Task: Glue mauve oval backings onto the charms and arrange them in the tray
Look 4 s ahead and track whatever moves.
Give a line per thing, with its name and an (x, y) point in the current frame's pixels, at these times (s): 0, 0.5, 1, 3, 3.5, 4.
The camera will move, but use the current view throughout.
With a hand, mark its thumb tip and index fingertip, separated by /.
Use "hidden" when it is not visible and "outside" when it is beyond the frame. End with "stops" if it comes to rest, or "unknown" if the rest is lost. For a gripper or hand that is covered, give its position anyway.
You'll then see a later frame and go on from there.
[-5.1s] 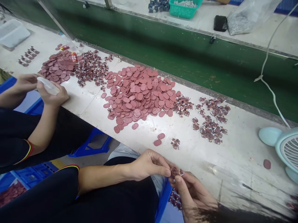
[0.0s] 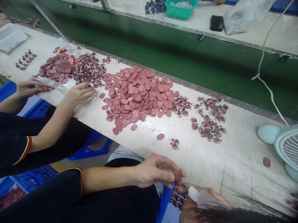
mauve oval backing: (177, 176) (174, 171) (159, 150) (175, 167) (196, 204) outside
small metal charm: hidden hidden hidden (179, 167) (198, 203) outside
left hand: (176, 180)/(178, 172) (173, 174)/(174, 166) (159, 151)/(161, 147) (176, 171)/(170, 172) (160, 137)/(161, 138) (158, 137)/(161, 136)

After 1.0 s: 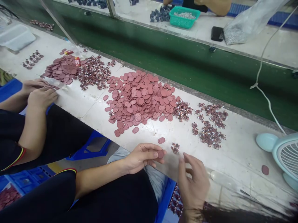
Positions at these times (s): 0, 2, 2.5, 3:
mauve oval backing: (160, 154) (175, 171) (194, 210) outside
small metal charm: hidden (179, 172) (196, 209) outside
left hand: (160, 155)/(161, 151) (177, 176)/(170, 176) (161, 141)/(161, 142) (159, 140)/(161, 140)

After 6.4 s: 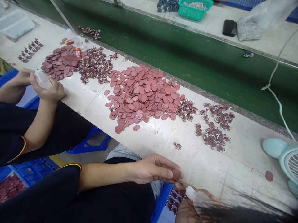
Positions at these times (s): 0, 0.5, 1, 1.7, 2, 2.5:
clear glue bottle with needle tip: hidden (227, 194) (221, 180) stops
mauve oval backing: (176, 175) (174, 170) (163, 155) (167, 165) (170, 173) (173, 175)
left hand: (174, 176)/(179, 172) (171, 172)/(177, 166) (162, 156)/(163, 152) (166, 170)/(168, 161) (168, 177)/(168, 167) (173, 181)/(167, 175)

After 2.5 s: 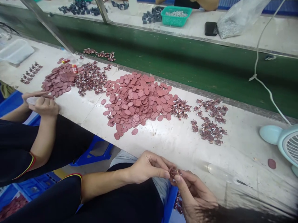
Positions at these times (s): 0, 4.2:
left hand: (172, 178)/(168, 174) (171, 159)/(178, 142)
right hand: (172, 172)/(176, 172) (179, 133)/(182, 126)

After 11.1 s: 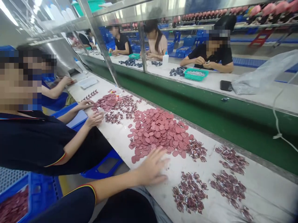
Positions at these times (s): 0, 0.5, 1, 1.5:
handful of mauve oval backings: (156, 152) (156, 162) (154, 158) (157, 161)
left hand: (167, 182)/(171, 162) (163, 190)/(170, 174) (169, 175)/(174, 168) (173, 200)/(173, 195)

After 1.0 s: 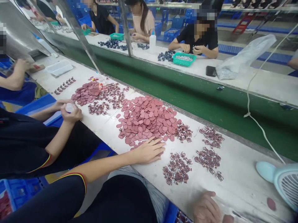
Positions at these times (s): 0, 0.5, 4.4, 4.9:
clear glue bottle with needle tip: (223, 209) (213, 205) hidden hidden
left hand: (160, 157)/(164, 151) (163, 177)/(164, 173) (172, 191)/(178, 191) (172, 188)/(177, 190)
right hand: (207, 196)/(207, 193) (214, 203)/(209, 196) unknown

